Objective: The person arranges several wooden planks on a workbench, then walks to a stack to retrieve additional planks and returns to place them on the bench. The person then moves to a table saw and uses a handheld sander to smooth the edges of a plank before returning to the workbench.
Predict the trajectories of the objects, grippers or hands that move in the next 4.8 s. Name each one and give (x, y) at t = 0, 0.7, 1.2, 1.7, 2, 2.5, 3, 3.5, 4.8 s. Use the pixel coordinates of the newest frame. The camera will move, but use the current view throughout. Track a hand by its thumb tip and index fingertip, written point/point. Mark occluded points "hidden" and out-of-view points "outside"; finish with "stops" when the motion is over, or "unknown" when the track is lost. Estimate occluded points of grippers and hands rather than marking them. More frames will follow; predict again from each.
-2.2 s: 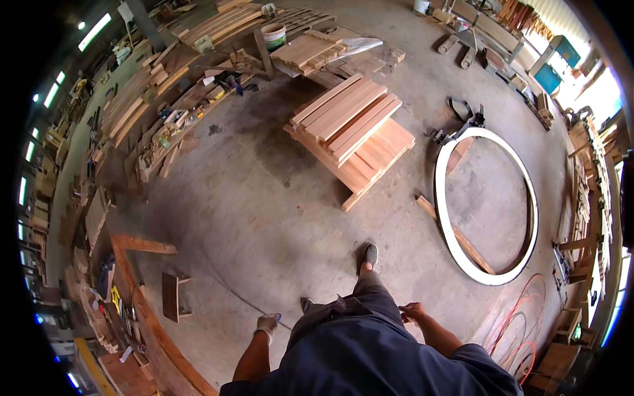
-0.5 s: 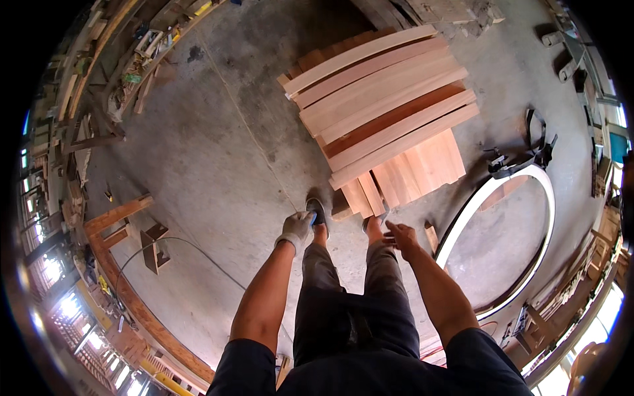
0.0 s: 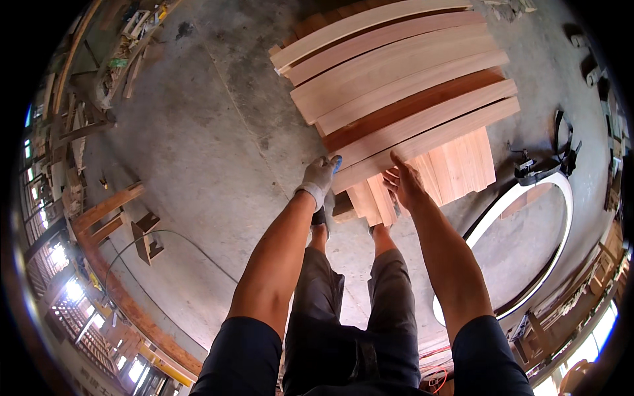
pinkish wooden plank: (426, 121) (425, 122) (440, 143) (352, 287) (247, 347) (202, 389) outside (188, 390) (192, 380)
streaked wooden plank: (430, 140) (429, 143) (456, 166) (382, 288) (289, 332) (212, 374) (186, 392) (189, 374) (203, 369)
left hand: (338, 158)/(333, 160) (347, 166)/(343, 153) (394, 218)/(380, 199) (301, 363)/(283, 333) outside/(259, 381) outside outside outside (224, 394)/(227, 392)
right hand: (393, 154)/(389, 162) (393, 152)/(387, 157) (438, 179)/(419, 169) (353, 312)/(335, 292) (279, 357)/(271, 340) (226, 393)/(231, 384) outside/(205, 395) (202, 395)/(210, 386) (167, 365)/(163, 360)

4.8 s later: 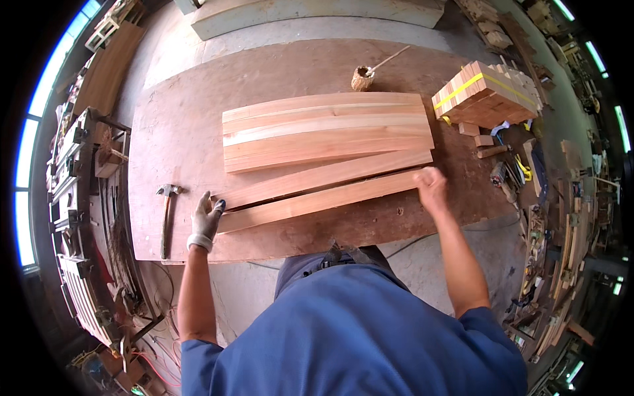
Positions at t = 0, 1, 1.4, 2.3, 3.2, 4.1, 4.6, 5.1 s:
pinkish wooden plank: (325, 176) (327, 206) (327, 183) (333, 176) (331, 172) stops
pale wooden plank: hidden hidden (326, 210) (326, 210) (326, 210) (327, 200) (328, 186) (329, 183)
streaked wooden plank: (323, 200) (331, 228) stops
left hand: (224, 203)/(212, 195) (216, 212)/(216, 226) (204, 199)/(202, 193) (213, 198)/(208, 174) (221, 191)/(215, 176) (218, 201)/(217, 208) (210, 202)/(209, 196) (209, 196)/(211, 191)
right hand: (414, 176)/(421, 170) (426, 186)/(429, 194) (445, 169)/(442, 160) (458, 173)/(452, 153) (433, 168)/(436, 150) (422, 180)/(429, 188) (439, 172)/(439, 165) (447, 165)/(443, 163)

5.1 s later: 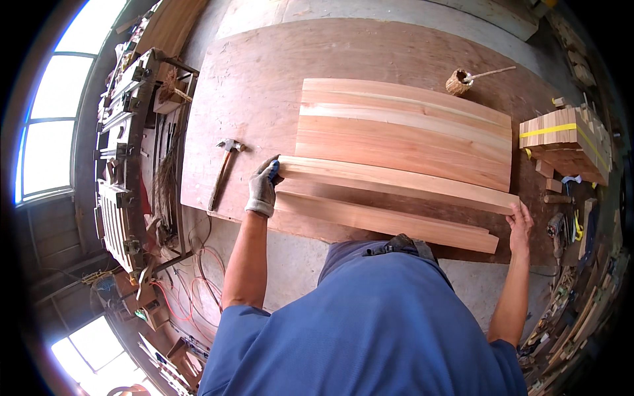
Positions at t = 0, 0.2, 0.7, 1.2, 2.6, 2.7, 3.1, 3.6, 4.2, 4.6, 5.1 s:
streaked wooden plank: (388, 221) (388, 221) (388, 221) (388, 221) (387, 221) (386, 218) (388, 220) (387, 214) (397, 201) (404, 200) (393, 198)
left hand: (274, 162)/(278, 156) (276, 158)/(282, 156) (291, 156)/(286, 171) (282, 161)/(275, 174) (286, 183)/(278, 183) (286, 181)/(282, 189) (288, 187)/(281, 191) (283, 183)/(283, 185) (275, 168)/(276, 183) (270, 166)/(272, 186) (274, 171)/(279, 183)
right hand: (517, 205)/(514, 200) (520, 203)/(513, 204) (510, 200)/(509, 218) (505, 200)/(507, 220) (490, 224)/(494, 233) (487, 223)/(486, 233) (483, 228)/(483, 236) (488, 226)/(488, 229) (510, 209)/(504, 216) (516, 208)/(508, 223) (517, 210)/(508, 222)

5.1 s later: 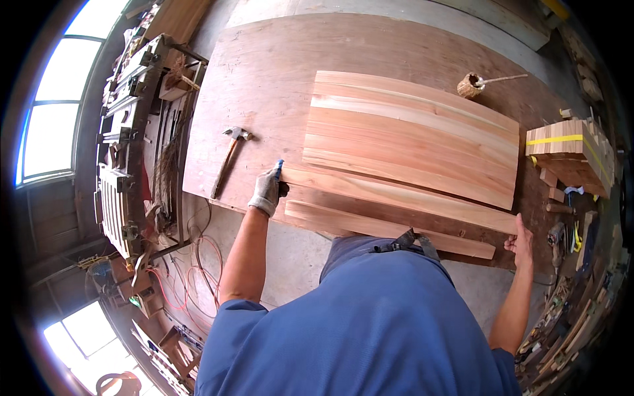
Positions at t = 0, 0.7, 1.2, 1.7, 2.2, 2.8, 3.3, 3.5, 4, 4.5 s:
streaked wooden plank: (398, 195) (402, 197) (409, 197) (416, 200) (419, 190) (425, 186) stops
light wooden plank: (388, 229) (388, 229) (388, 229) (388, 229) (388, 229) (394, 219) (406, 192) (405, 189) (403, 195) (401, 208)
left hand: (280, 161)/(285, 173) (272, 166)/(280, 159) (279, 175)/(282, 159) (293, 189)/(292, 163) (303, 179)/(304, 164) (288, 184)/(287, 186) (289, 176)/(292, 149) (292, 177)/(293, 150) (287, 171)/(291, 165) (292, 170)/(297, 184)
right hand: (520, 215)/(510, 227) (510, 227)/(509, 213) (504, 227)/(504, 214) (497, 229)/(508, 213) (495, 222)/(498, 213) (503, 236)/(498, 240) (507, 234)/(515, 214) (508, 235)/(516, 213) (509, 231)/(506, 227) (506, 228)/(502, 237)

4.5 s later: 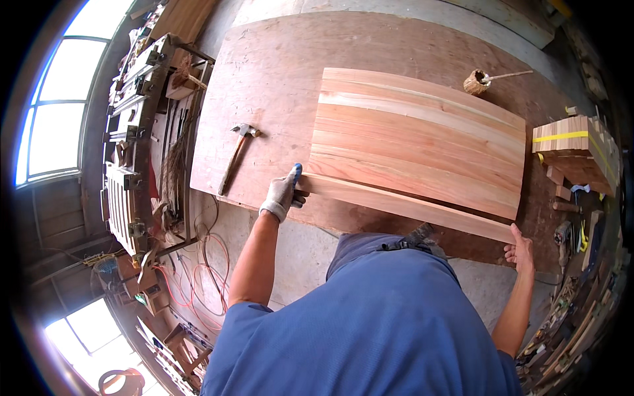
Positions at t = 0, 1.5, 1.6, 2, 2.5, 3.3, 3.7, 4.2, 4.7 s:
light wooden plank: (408, 206) (407, 198) (409, 196) (416, 175) (412, 172) hidden hidden hidden hidden
left hand: (299, 167)/(304, 181) (312, 186)/(311, 173) (312, 184)/(311, 173) (317, 161)/(313, 156) (312, 161)/(308, 145) (395, 240)/(400, 239) (390, 267)/(393, 267) (387, 280)/(387, 276) (439, 315)/(439, 313)
right hand: (513, 225)/(509, 234) (490, 229)/(503, 217) (491, 228)/(504, 216) (496, 211)/(510, 200) (490, 223)/(504, 218) (355, 320)/(350, 320) (347, 346)/(343, 345) (347, 352)/(344, 351) (369, 369)/(365, 367)

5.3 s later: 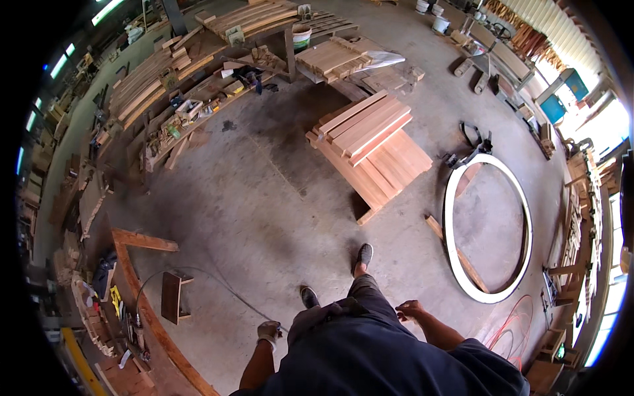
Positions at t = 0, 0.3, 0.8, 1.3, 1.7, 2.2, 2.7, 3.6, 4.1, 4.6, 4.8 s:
left hand: (276, 322)/(278, 322) (302, 316)/(302, 313) (309, 285)/(309, 287) (274, 247)/(277, 249) (247, 236)/(250, 237) (278, 247)/(280, 250) (262, 232)/(265, 233) (263, 286)/(263, 289) (283, 295)/(282, 304) (283, 286)/(283, 295) (287, 288)/(286, 297)
right hand: (394, 308)/(396, 310) (406, 265)/(406, 267) (417, 234)/(418, 237) (392, 232)/(394, 235) (373, 218)/(376, 221) (374, 198)/(376, 201) (371, 202)/(373, 206) (362, 189)/(363, 198) (352, 170)/(353, 177) (355, 164)/(355, 168) (362, 162)/(361, 166)

